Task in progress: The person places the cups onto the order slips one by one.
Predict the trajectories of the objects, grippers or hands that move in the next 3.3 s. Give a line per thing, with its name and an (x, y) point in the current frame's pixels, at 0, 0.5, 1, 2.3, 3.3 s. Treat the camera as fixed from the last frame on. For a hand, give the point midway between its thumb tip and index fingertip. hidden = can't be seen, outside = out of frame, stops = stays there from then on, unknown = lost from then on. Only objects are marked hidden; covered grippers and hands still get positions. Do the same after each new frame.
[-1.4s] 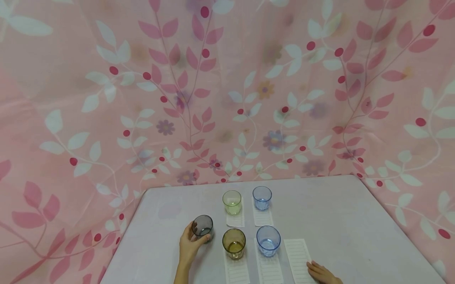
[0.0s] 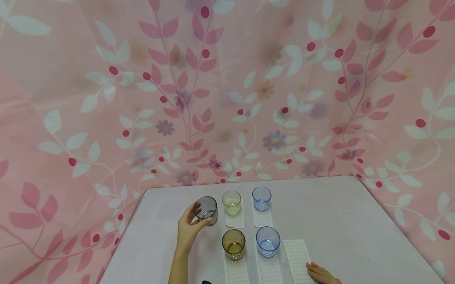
smoky gray cup: (206, 211) (215, 204) (226, 200) (253, 203) (276, 215)
left hand: (202, 211) (211, 204) (221, 200) (249, 203) (272, 214)

